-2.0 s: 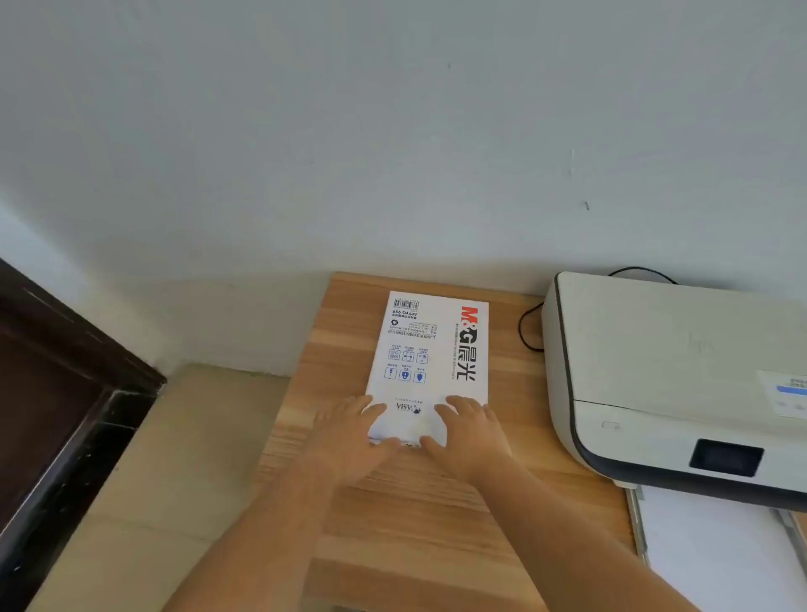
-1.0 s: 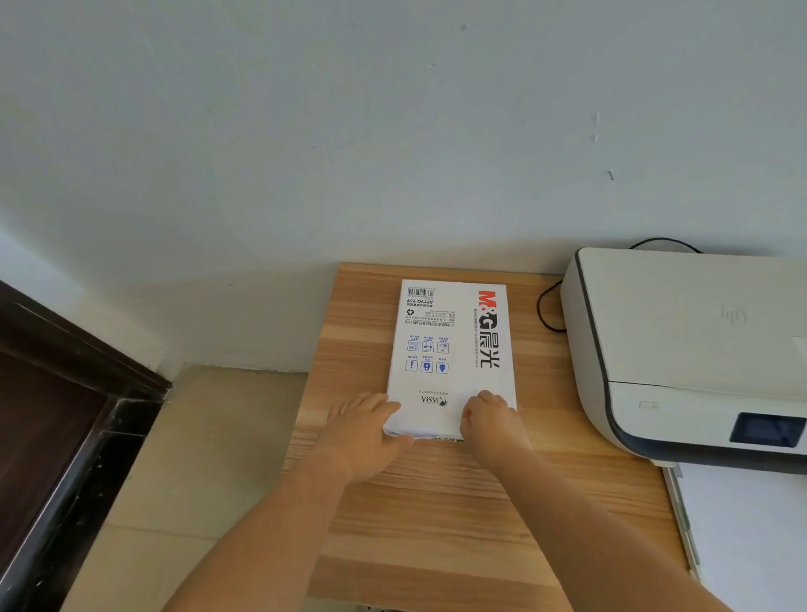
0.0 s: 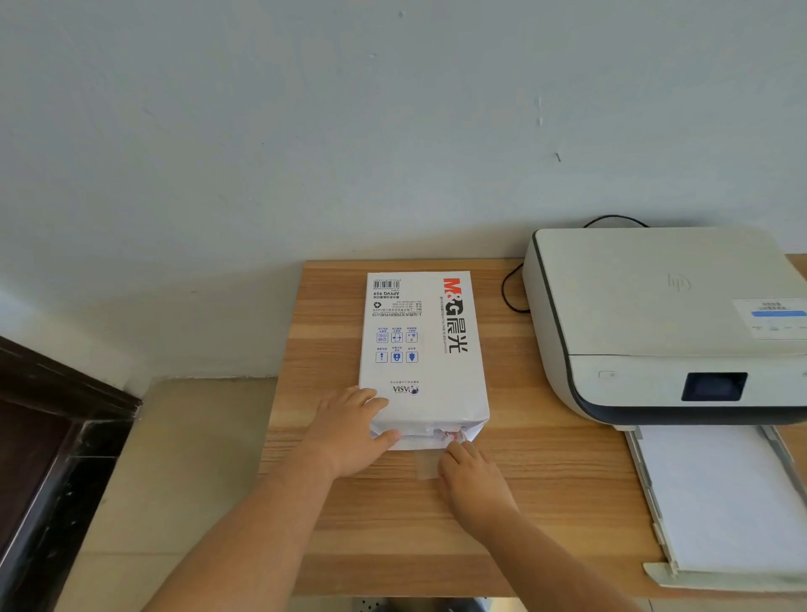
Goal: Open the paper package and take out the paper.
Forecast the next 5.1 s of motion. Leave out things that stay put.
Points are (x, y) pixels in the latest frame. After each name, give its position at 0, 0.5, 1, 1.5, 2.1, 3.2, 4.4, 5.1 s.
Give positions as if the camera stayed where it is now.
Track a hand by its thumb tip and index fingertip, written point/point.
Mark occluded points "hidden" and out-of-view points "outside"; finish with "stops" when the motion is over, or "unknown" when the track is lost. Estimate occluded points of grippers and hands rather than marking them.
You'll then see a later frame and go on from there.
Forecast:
left hand: (397, 426)/(388, 394) (398, 434)/(390, 399) (404, 431)/(395, 394) (402, 428)/(395, 391) (410, 428)/(407, 382) (438, 438)/(435, 399) (443, 417)/(427, 394) (416, 437)/(424, 426)
right hand: (445, 503)/(449, 491) (449, 504)/(450, 503) (463, 440)/(462, 425) (457, 425)/(474, 383) (479, 439)/(487, 390) (483, 440)/(500, 399) (468, 427)/(488, 384) (463, 422)/(479, 382)

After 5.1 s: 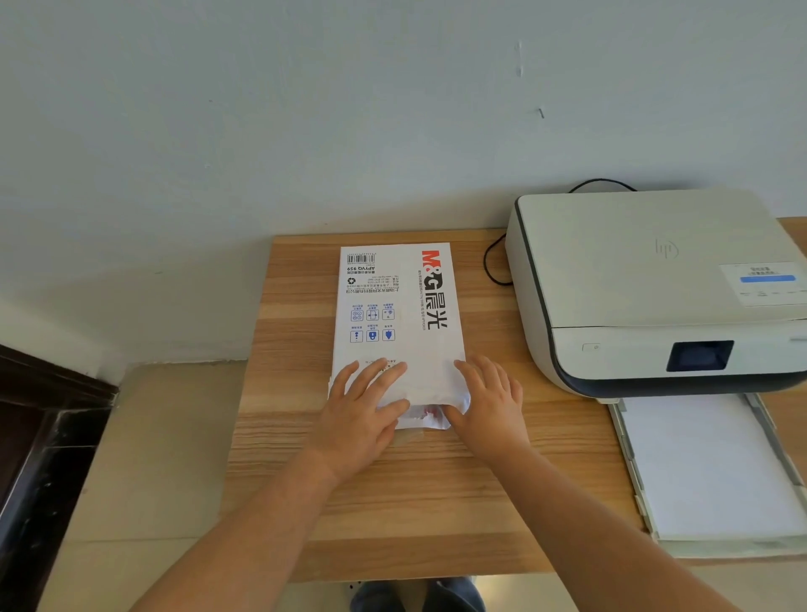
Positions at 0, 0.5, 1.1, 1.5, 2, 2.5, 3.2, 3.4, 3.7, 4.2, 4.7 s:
white sheet of paper: hidden hidden hidden hidden hidden hidden hidden (413, 427) (413, 438) (410, 445) (409, 463)
left hand: (391, 418)/(400, 407) (374, 417)/(376, 402) (374, 407)/(375, 405) (373, 411)/(375, 405) (375, 407)/(379, 410) (377, 402)/(379, 405) (375, 410)/(375, 417) (379, 424)/(377, 438) (375, 449)/(378, 458) (386, 464)/(366, 456) (359, 446)/(341, 433)
right hand: (442, 401)/(459, 359) (441, 400)/(457, 360) (450, 414)/(469, 366) (462, 422)/(488, 370) (445, 407)/(472, 364) (442, 403)/(469, 366) (442, 409)/(468, 367) (445, 423)/(471, 377) (460, 430)/(467, 430) (463, 441)/(459, 443) (464, 446)/(468, 443)

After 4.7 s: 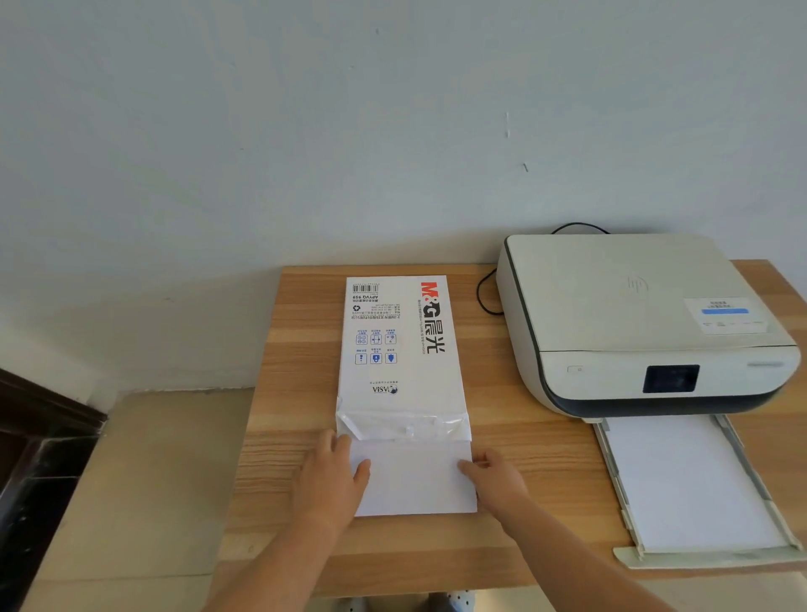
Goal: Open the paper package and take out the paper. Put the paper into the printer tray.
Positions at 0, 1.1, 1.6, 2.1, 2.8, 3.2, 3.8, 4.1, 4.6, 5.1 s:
white sheet of paper: (411, 477) (408, 495) (408, 498) (408, 515) (412, 543) (410, 576) outside (446, 591) (578, 559) (752, 537)
left hand: (365, 460)/(347, 448) (349, 474)/(344, 440) (353, 470)/(353, 434) (352, 495)/(347, 456) (356, 545)/(347, 501) (352, 593)/(345, 541) outside/(327, 582) (364, 611)/(353, 537) (497, 571)/(478, 498) (673, 556)/(641, 481)
right hand: (462, 460)/(466, 459) (473, 485)/(462, 469) (466, 470)/(459, 446) (470, 499)/(461, 471) (481, 540)/(472, 500) (485, 588)/(474, 542) outside/(487, 578) (540, 607)/(530, 540) (687, 584)/(666, 511) outside

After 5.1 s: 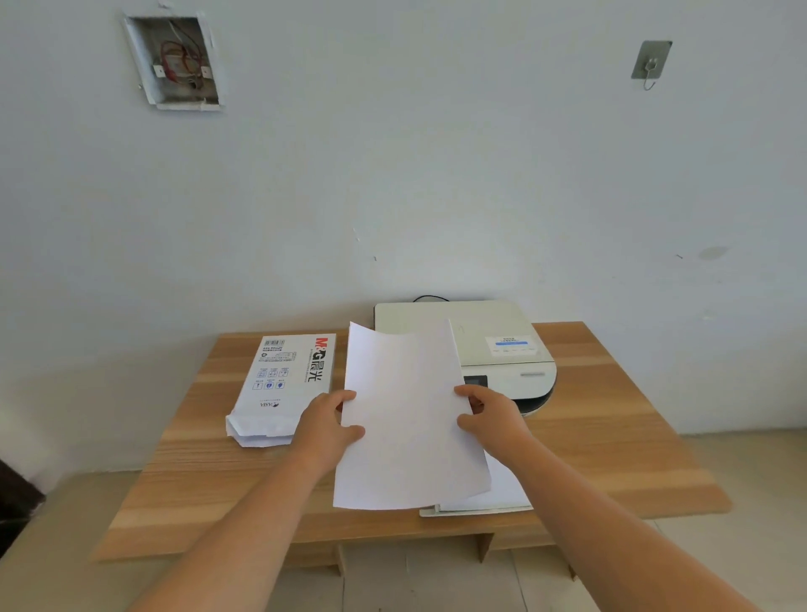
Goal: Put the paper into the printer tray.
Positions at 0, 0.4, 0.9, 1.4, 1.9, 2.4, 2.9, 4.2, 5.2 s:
white sheet of paper: (407, 416) (434, 402) (468, 388) (500, 389) (510, 430) (504, 466) (508, 489) (501, 486) (492, 464)
left hand: (361, 427)/(352, 391) (389, 410)/(382, 380) (426, 393)/(420, 366) (462, 399)/(451, 376) (473, 439)/(459, 415) (467, 477)/(452, 451) (473, 501)/(457, 474) (472, 505)/(446, 483) (461, 463)/(441, 444)
right hand: (466, 420)/(456, 391) (489, 407)/(480, 379) (523, 393)/(514, 368) (555, 391)/(540, 369) (564, 429)/(548, 407) (556, 462)/(541, 440) (563, 491)/(549, 468) (553, 495)/(542, 475) (539, 458)/(526, 441)

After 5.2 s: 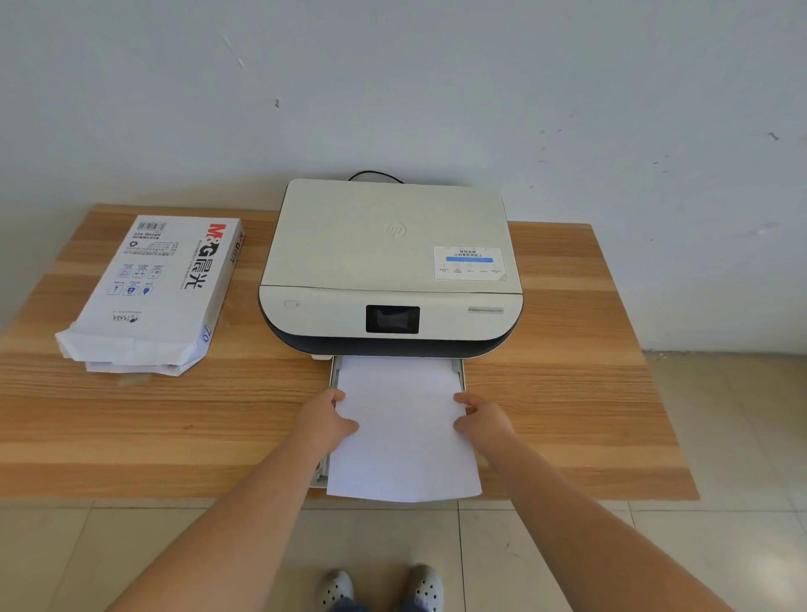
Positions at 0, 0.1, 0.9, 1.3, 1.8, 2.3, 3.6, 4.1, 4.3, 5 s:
left hand: (358, 424)/(342, 393) (356, 420)/(342, 390) (353, 398)/(339, 377) (355, 417)/(350, 386) (352, 469)/(368, 428) (361, 465)/(379, 425) (357, 453)/(367, 412) stops
right hand: (465, 424)/(458, 395) (464, 421)/(458, 392) (451, 402)/(451, 382) (443, 423)/(441, 395) (431, 471)/(420, 433) (431, 467)/(420, 434) (446, 449)/(437, 420) (443, 445)/(437, 410) stops

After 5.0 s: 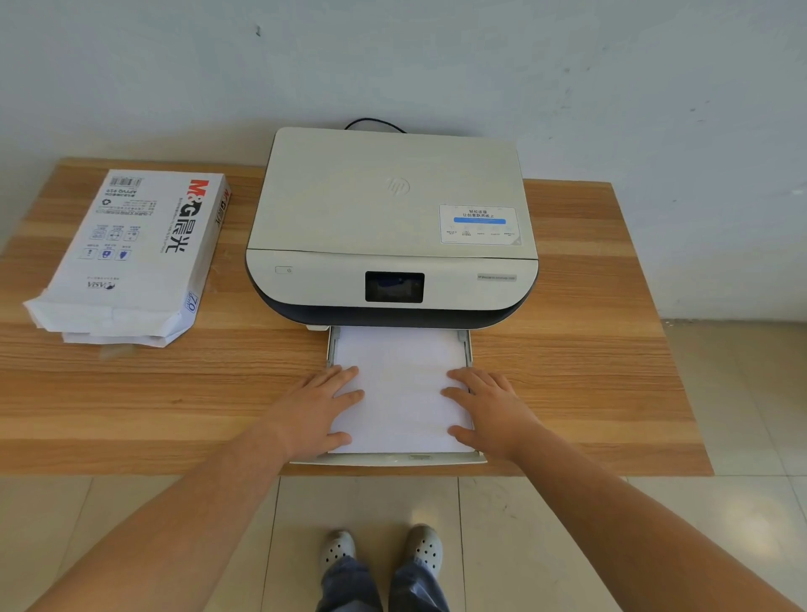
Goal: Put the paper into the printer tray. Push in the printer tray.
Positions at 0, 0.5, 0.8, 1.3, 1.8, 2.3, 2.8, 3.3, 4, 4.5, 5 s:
left hand: (354, 429)/(365, 383) (353, 429)/(365, 383) (354, 413)/(362, 371) (323, 356)/(317, 363) (330, 363)/(323, 373) stops
right hand: (448, 423)/(442, 385) (446, 423)/(440, 384) (445, 406)/(443, 372) (483, 362)/(484, 355) (475, 366)/(479, 380) (475, 369)/(482, 381) (473, 368)/(478, 379) stops

